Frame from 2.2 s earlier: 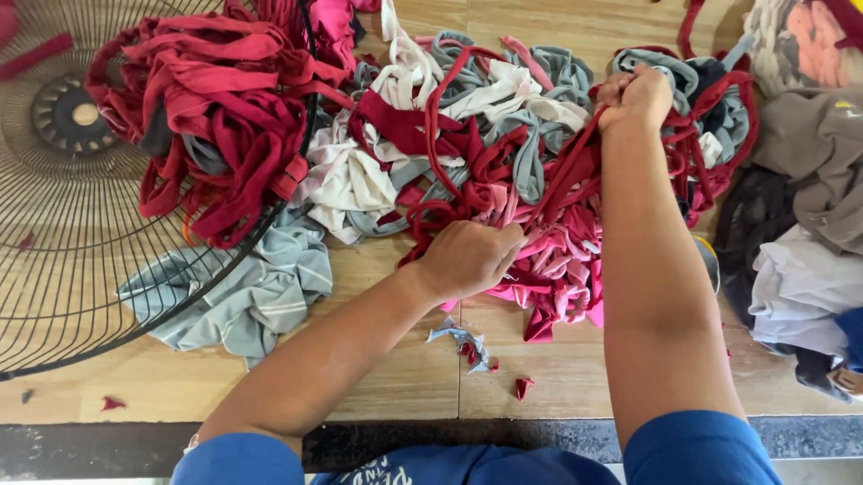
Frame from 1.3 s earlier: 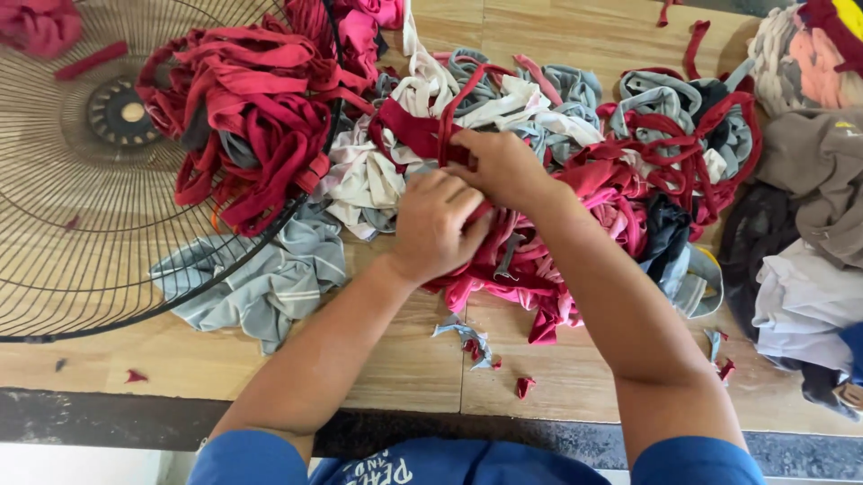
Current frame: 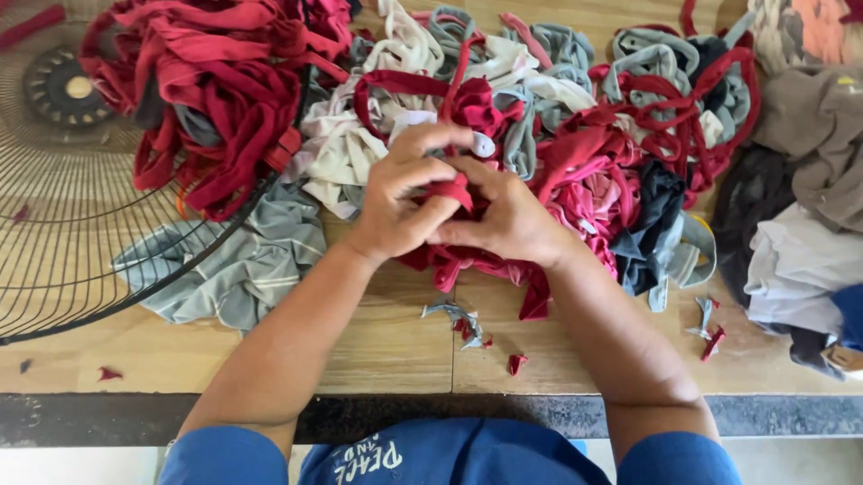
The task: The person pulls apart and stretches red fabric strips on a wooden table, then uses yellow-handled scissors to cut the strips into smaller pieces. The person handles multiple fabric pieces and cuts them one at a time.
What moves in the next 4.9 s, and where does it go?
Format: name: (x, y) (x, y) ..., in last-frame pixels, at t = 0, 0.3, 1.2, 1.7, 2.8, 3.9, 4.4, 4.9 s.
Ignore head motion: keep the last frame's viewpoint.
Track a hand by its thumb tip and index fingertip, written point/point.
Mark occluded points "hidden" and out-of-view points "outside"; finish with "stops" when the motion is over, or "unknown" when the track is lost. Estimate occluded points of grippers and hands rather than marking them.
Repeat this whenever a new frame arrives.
long thin red fabric strip: (456, 182) (482, 136) (539, 149) (635, 58) (630, 80) stops
wide crimson fabric strip: (425, 86) (425, 86) (425, 86) (425, 86) (455, 144) (460, 155) (469, 142) (470, 136)
left hand: (464, 191)/(457, 177) (485, 210)/(471, 133) (439, 145)/(438, 120) (438, 179)/(432, 160) (445, 160)/(446, 144) (444, 157)/(439, 145) (456, 180)/(447, 107) (497, 196)/(484, 146)
right hand: (435, 242)/(440, 192) (532, 92)/(499, 105) (591, 113)/(582, 44) (643, 54)/(666, 42) (478, 154)/(476, 152) (498, 151)/(502, 146) (473, 171)/(471, 158) (486, 155)/(493, 157)

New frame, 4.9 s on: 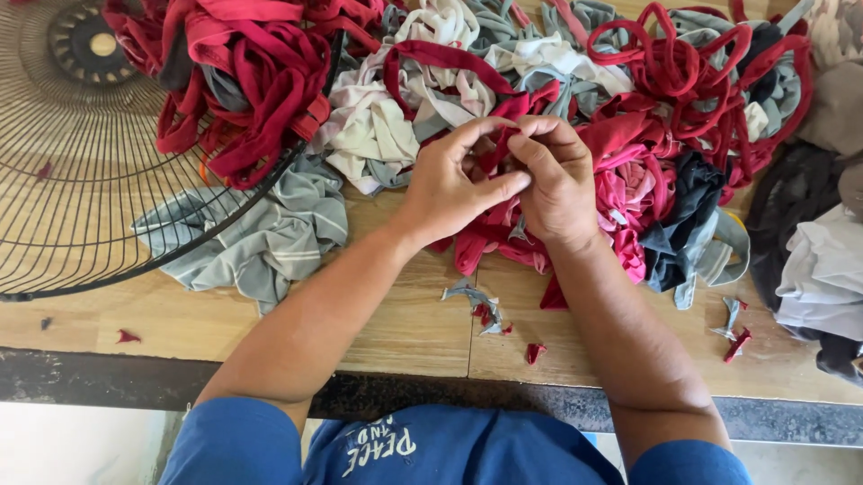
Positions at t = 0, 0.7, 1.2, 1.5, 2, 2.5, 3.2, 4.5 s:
yellow-handled scissors: (732, 222) (732, 222) (732, 222) (732, 222) (732, 222) (669, 196) (554, 148) (515, 102)
wide crimson fabric strip: (507, 113) (509, 113) (511, 111) (508, 118) (516, 116) (520, 119) (509, 102) (484, 78)
dark navy fabric piece: (686, 205) (686, 205) (686, 205) (686, 205) (686, 205) (686, 205) (690, 151) (683, 136)
light gray fabric strip: (711, 253) (711, 253) (711, 253) (711, 253) (711, 253) (711, 253) (630, 164) (539, 148)
bright pink fabric piece: (631, 189) (631, 189) (631, 189) (631, 189) (631, 189) (631, 189) (643, 111) hidden
left hand: (523, 180)/(513, 127) (500, 151)/(498, 139) (509, 159)/(508, 148) (514, 173)/(513, 161) (536, 207)/(538, 196) (542, 211)/(548, 204) (483, 132)/(484, 137) (483, 154)/(483, 151)
right hand: (514, 137)/(522, 139) (510, 140)/(513, 142) (516, 134)/(505, 143) (522, 160)/(518, 162) (616, 187)/(613, 182) (720, 248)/(729, 215) (500, 193)/(498, 185) (586, 119)/(584, 99)

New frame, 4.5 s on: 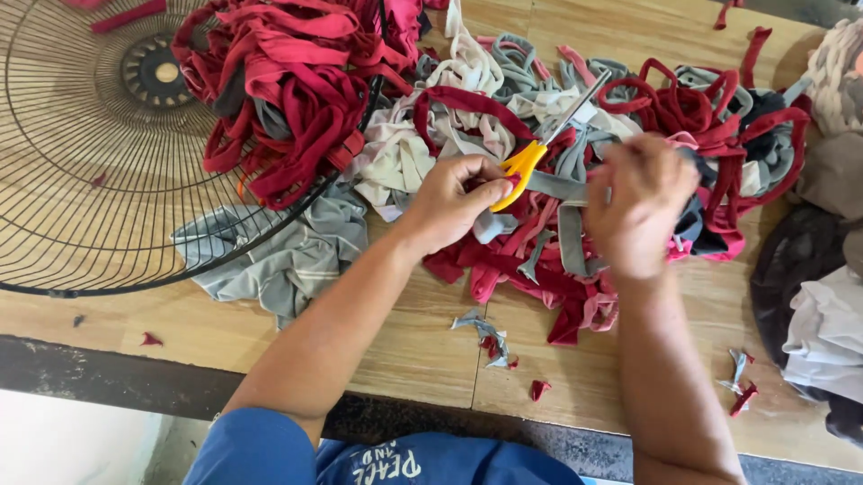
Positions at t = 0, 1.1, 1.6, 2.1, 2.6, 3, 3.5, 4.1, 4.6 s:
yellow-handled scissors: (539, 148) (530, 156) (634, 126) (613, 129) (700, 121) (633, 135) (529, 198) (526, 202) (527, 210)
wide crimson fabric strip: (512, 127) (509, 116) (528, 145) (531, 144) (526, 151) stops
dark navy fabric piece: (694, 189) (665, 199) stops
light gray fabric strip: (560, 191) (514, 240) (572, 203) (566, 196) (550, 198) (558, 223) (511, 247) stops
left hand: (507, 192)/(508, 190) (516, 218)/(514, 209) (503, 181)/(506, 173) (542, 216)/(547, 211) (495, 191)/(501, 189) (511, 229)/(514, 225) (486, 167)/(491, 159) (486, 172)/(491, 167) (492, 192)/(494, 184)
right hand: (605, 168)/(603, 150) (515, 192)/(521, 162) (599, 162)/(615, 128) (600, 163)/(589, 137) (672, 134)/(677, 124) (593, 176)/(614, 134) (504, 249)/(528, 181) (510, 241)/(524, 187) (513, 249)/(524, 193)

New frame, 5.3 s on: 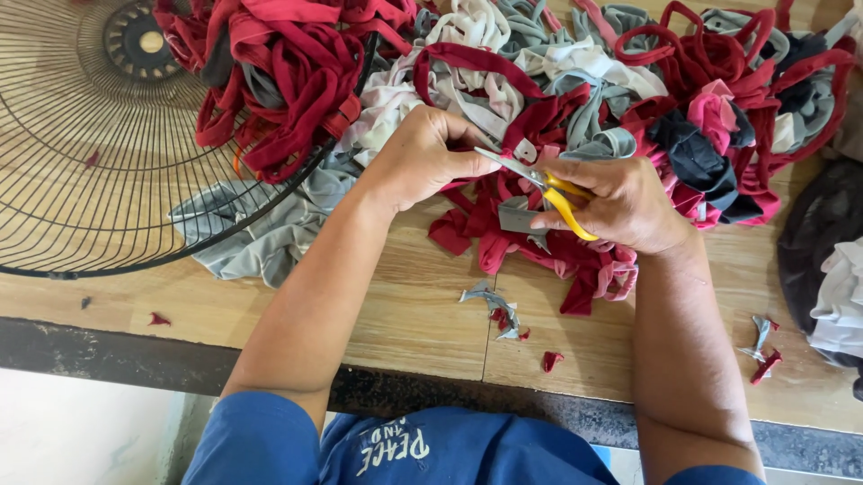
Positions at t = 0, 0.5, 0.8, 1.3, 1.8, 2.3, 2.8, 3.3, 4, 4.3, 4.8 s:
yellow-handled scissors: (545, 186) (544, 186) (540, 189) (586, 123) (547, 150) (529, 151) (526, 154) (524, 157) stops
left hand: (494, 170)/(495, 157) (489, 172)/(489, 157) (491, 177)/(492, 164) (520, 160)/(518, 144) (508, 139)/(504, 133) (503, 132)/(504, 122) (496, 127)/(499, 120) (487, 127)/(489, 116) (495, 143)/(502, 137) stops
right hand: (538, 222)/(542, 171) (540, 226)/(540, 182) (538, 232)/(537, 180) (531, 166)/(552, 119) (516, 172)/(541, 133) (523, 174)/(538, 139) (512, 183)/(534, 131) (502, 189)/(533, 138) (505, 196)/(528, 134) (507, 190)/(530, 141) (510, 189)/(529, 135)

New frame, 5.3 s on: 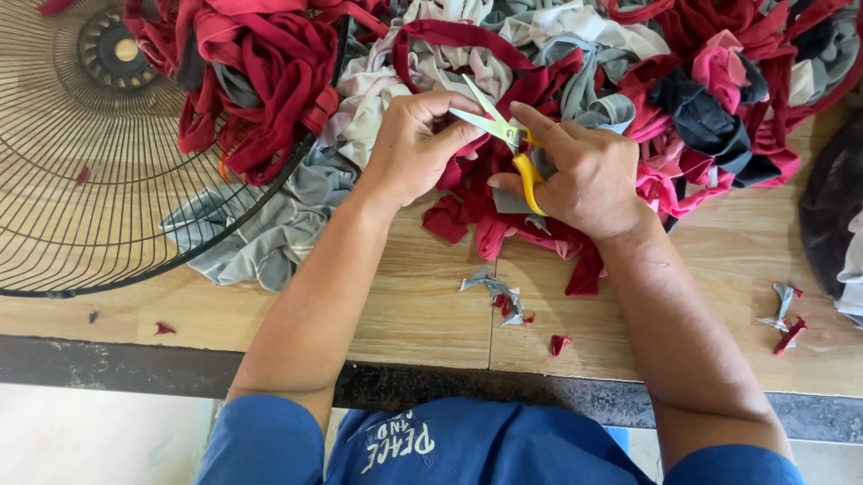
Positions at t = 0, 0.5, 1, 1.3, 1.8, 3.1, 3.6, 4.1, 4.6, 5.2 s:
yellow-handled scissors: (516, 140) (513, 134) (496, 132) (528, 118) (604, 85) (603, 106) (595, 98) (503, 119) (656, 33) (569, 114)
wide crimson fabric strip: (525, 88) (524, 85) (523, 86) (501, 101) (520, 98) (520, 99) (518, 97) (433, 161) (531, 89) (502, 148)
left hand: (483, 124)/(489, 112) (494, 111)/(491, 116) (464, 106)/(462, 106) (480, 114)/(478, 99) (516, 160)/(521, 132) (504, 159)/(517, 147) (497, 127)/(505, 127) (324, 44)/(338, 28) (430, 126)/(433, 123) (473, 147)/(467, 138)
right hand: (495, 174)/(516, 106) (487, 169)/(519, 101) (491, 155)/(519, 102) (499, 154)/(521, 97) (552, 132)/(552, 73) (534, 142)/(555, 85) (538, 131)/(550, 85) (500, 130)/(502, 66) (647, 30)/outside (531, 180)/(515, 106)

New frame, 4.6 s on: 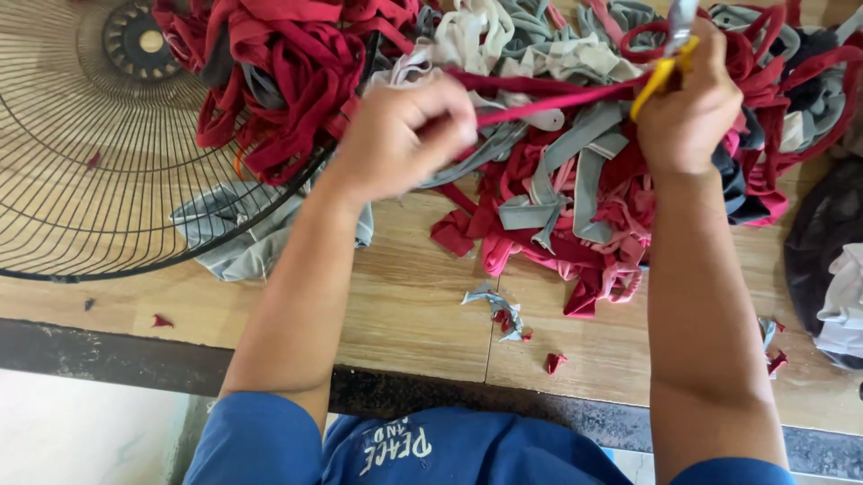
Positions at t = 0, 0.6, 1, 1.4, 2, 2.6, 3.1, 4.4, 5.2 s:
yellow-handled scissors: (672, 61) (592, 129) (772, 71) (774, 59) (659, 93) (668, 75) (481, 68) (592, 98) (506, 147)
wide crimson fabric strip: (553, 102) (524, 156) (588, 134) (561, 114) (567, 114) (540, 139) (503, 160) (503, 133) (457, 169)
left hand: (457, 128)/(461, 126) (496, 153)/(491, 143) (509, 185)/(506, 178) (491, 142)/(489, 138) (481, 109)/(480, 109) (449, 113)/(448, 104) (452, 109)/(441, 110) (490, 132)/(477, 129) (474, 121)/(459, 129)
right hand: (663, 58)/(684, 27) (549, 189)/(540, 117) (682, 117)/(694, 54) (718, 93)/(778, 46) (646, 116)/(653, 70) (623, 107)/(639, 89) (505, 84)/(487, 40) (514, 128)/(541, 89) (493, 141)/(503, 95)

